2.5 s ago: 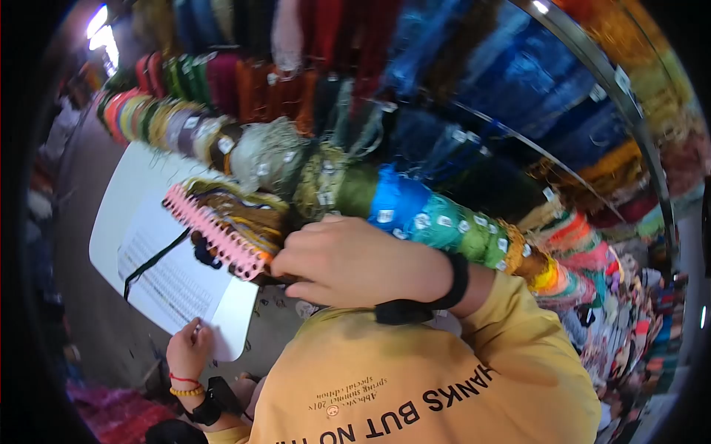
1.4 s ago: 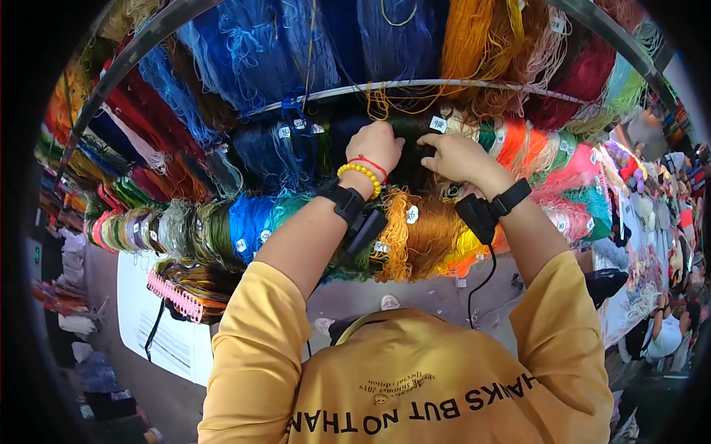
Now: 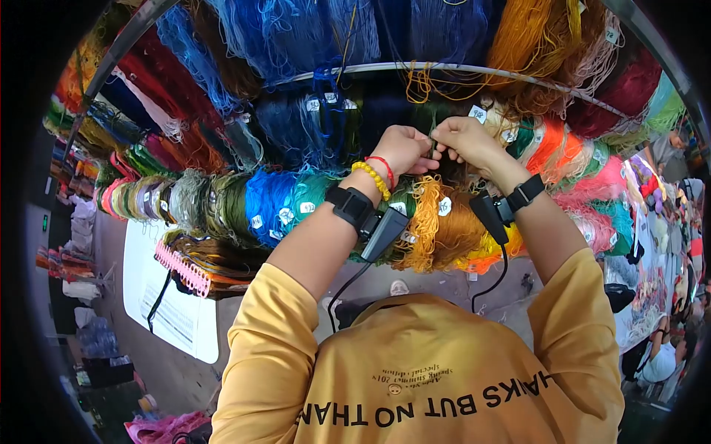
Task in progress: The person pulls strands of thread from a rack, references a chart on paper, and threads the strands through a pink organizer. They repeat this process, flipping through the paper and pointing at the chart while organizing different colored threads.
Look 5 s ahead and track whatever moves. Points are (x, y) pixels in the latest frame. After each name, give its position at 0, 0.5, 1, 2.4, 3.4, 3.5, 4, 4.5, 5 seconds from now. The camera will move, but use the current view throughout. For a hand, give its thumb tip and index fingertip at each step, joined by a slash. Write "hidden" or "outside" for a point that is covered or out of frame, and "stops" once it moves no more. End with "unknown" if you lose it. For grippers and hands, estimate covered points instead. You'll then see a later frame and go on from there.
green thread strand: (433, 133) (434, 128) (434, 134) (432, 131) (436, 130) (432, 124) (419, 122) (418, 148) (255, 251)
left hand: (429, 139)/(432, 146) (433, 144)/(434, 148) (430, 143)/(431, 148) (426, 142)/(428, 147) (429, 121)/(432, 128) (428, 124)/(429, 131) (418, 127)/(416, 135) (416, 183)/(408, 192) (126, 406)/(136, 413)
right hand: (433, 133)/(433, 140) (438, 137)/(437, 142) (440, 136)/(437, 141) (442, 134)/(439, 135) (449, 142)/(451, 140) (455, 136)/(447, 122) (456, 139)/(431, 116) (451, 149)/(428, 111) (446, 154)/(422, 113)

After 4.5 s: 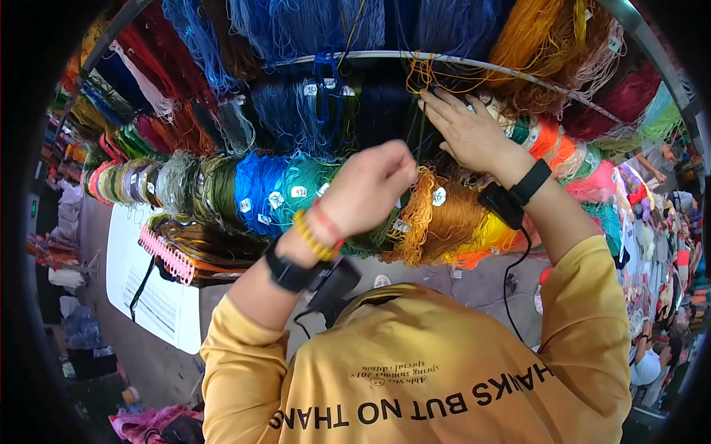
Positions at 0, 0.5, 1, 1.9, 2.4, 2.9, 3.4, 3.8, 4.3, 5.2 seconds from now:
green thread strand: (418, 135) (239, 237) (143, 346) (208, 328) (174, 259) (183, 258) (181, 254) (171, 240) (171, 245) (176, 236)
left hand: (414, 170)/(405, 179) (108, 399)/(119, 407) (138, 356)/(138, 352) (204, 353)/(210, 349) (170, 286)/(175, 283) (172, 274)/(178, 276) (163, 269)/(169, 265) (156, 275)/(160, 271) (158, 254)/(166, 259) (158, 251)/(161, 249)
right hand: (447, 142)/(427, 102) (442, 146)/(421, 103) (192, 290)/(162, 265) (151, 347)/(166, 356) (149, 257)/(152, 256) (159, 262)/(164, 258) (159, 263)/(164, 259) (151, 252)/(156, 249) (153, 254)/(158, 251) (154, 245)/(157, 241)

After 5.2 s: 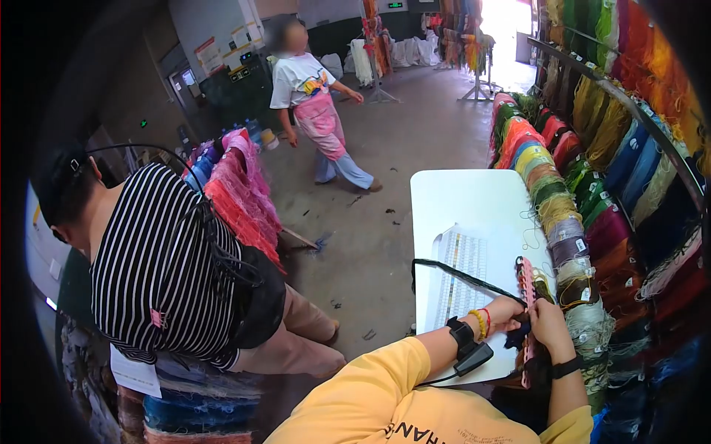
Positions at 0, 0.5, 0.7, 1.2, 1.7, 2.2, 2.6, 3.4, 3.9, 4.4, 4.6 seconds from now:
pink thread organizer: (529, 311) (530, 311) (531, 312) (530, 325) (522, 329) (520, 328) (530, 322) (525, 321) (526, 322) (526, 330) (527, 329)
green thread strand: (527, 311) (528, 316) (526, 322) (523, 317) (507, 311) (507, 315) (518, 308) (459, 282) (466, 284) stops
left hand: (524, 309)/(526, 313) (526, 319)/(527, 320) (523, 321)/(523, 322) (522, 316)/(524, 320) (497, 295)/(496, 302) (503, 310)/(501, 309) (520, 308)/(531, 312) (407, 227)/(400, 242) (416, 257)/(414, 243) (418, 341)/(422, 338) (424, 345)/(428, 340)
right hand: (533, 309)/(536, 310) (534, 313)/(537, 317) (533, 313)/(536, 317) (536, 323)/(533, 323) (526, 331)/(530, 329) (525, 331)/(529, 330) (536, 321)/(540, 322) (514, 347)/(538, 320) (513, 343)/(539, 317) (524, 365)/(533, 354) (519, 368)/(527, 355)

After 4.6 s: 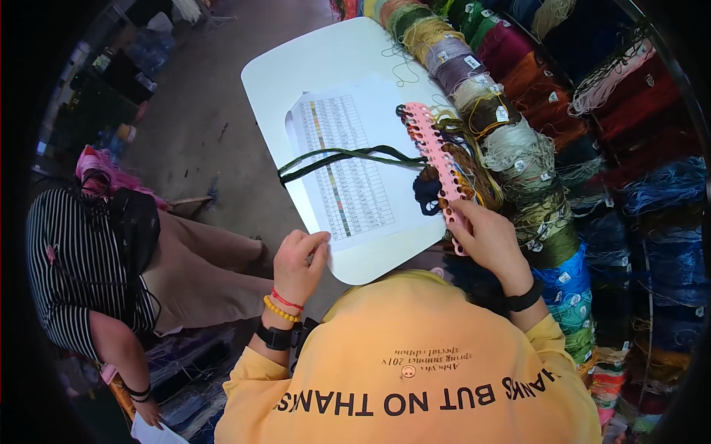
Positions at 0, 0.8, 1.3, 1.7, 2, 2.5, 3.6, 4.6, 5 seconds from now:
pink thread organizer: (442, 174) (429, 160) (430, 163) (433, 163) (438, 164) (441, 165) (436, 164) (448, 172) (448, 172)
stapled paper color chart: (349, 163) (349, 163) (349, 163) (349, 163) (349, 163) (349, 163) (349, 163) (347, 162) (339, 130)
left hand: (324, 246)/(325, 238) (327, 245)/(329, 235) (329, 256)/(331, 245) (331, 257)/(335, 247) (332, 256)/(335, 247) (333, 255)/(335, 248) (332, 256)/(335, 245) (299, 124)/(288, 126) (287, 89)/(283, 97)
right hand: (454, 226)/(457, 206) (440, 227)/(444, 202) (440, 229)/(444, 206) (447, 229)/(450, 211) (448, 230)/(452, 210) (450, 230)/(454, 211) (444, 236)/(445, 218) (385, 238)/(374, 209) (385, 234)/(378, 205)

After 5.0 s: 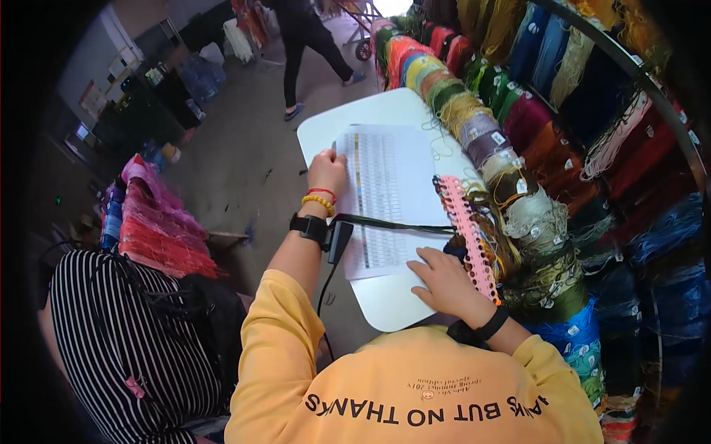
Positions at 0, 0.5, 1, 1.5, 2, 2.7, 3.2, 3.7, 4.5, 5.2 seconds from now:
stapled paper color chart: (384, 198) (325, 60) (394, 75) (428, 155) (428, 178) (417, 199) (420, 208) (419, 219) (407, 245) (400, 167)
left hand: (342, 155)/(338, 161) (272, 40)/(267, 51) (304, 39)/(296, 61) (340, 121)/(338, 130) (331, 153)/(344, 152) (332, 166)/(344, 149) (303, 163)/(340, 145) (338, 159)/(382, 158) (322, 229)/(291, 164) (331, 242)/(337, 220)
right hand: (416, 290)/(412, 264) (422, 278)/(416, 254) (545, 274)/(534, 275) (500, 174)/(498, 181) (493, 185)/(496, 188) (482, 239)/(485, 225) (507, 215)/(503, 232) (505, 200)/(519, 170) (438, 199)/(468, 180) (545, 160)/(573, 128)

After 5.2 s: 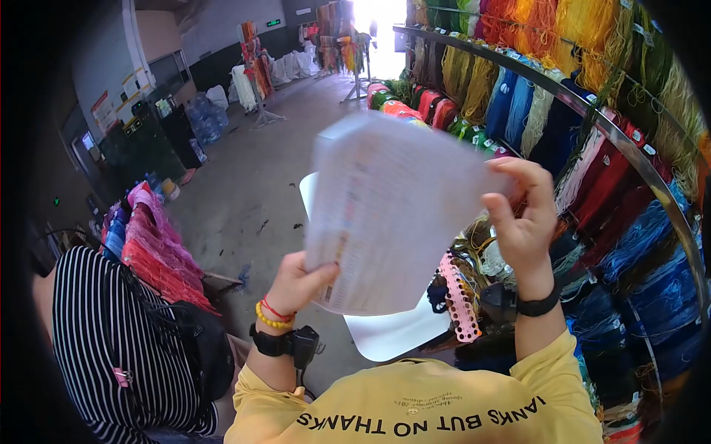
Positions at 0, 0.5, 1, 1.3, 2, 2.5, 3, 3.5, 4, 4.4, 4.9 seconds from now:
pink thread organizer: (458, 295) (449, 281) (448, 280) (448, 278) (444, 274) (447, 281) stops
stapled paper color chart: (389, 216) (360, 253) (364, 251) stops
left hand: (335, 269)/(339, 254) (334, 261)/(332, 259) (336, 261)/(334, 259) (331, 259)/(314, 249) (367, 285)/(361, 265) (403, 305)/(400, 295) (521, 369)/(526, 360) (578, 435)/(585, 431) outside outside outside
right hand: (483, 195)/(503, 171) (460, 294)/(469, 268) (447, 313)/(462, 280) (448, 306)/(459, 276) (447, 302)/(459, 276) (485, 312)/(491, 307) (562, 399)/(566, 398) outside outside outside outside

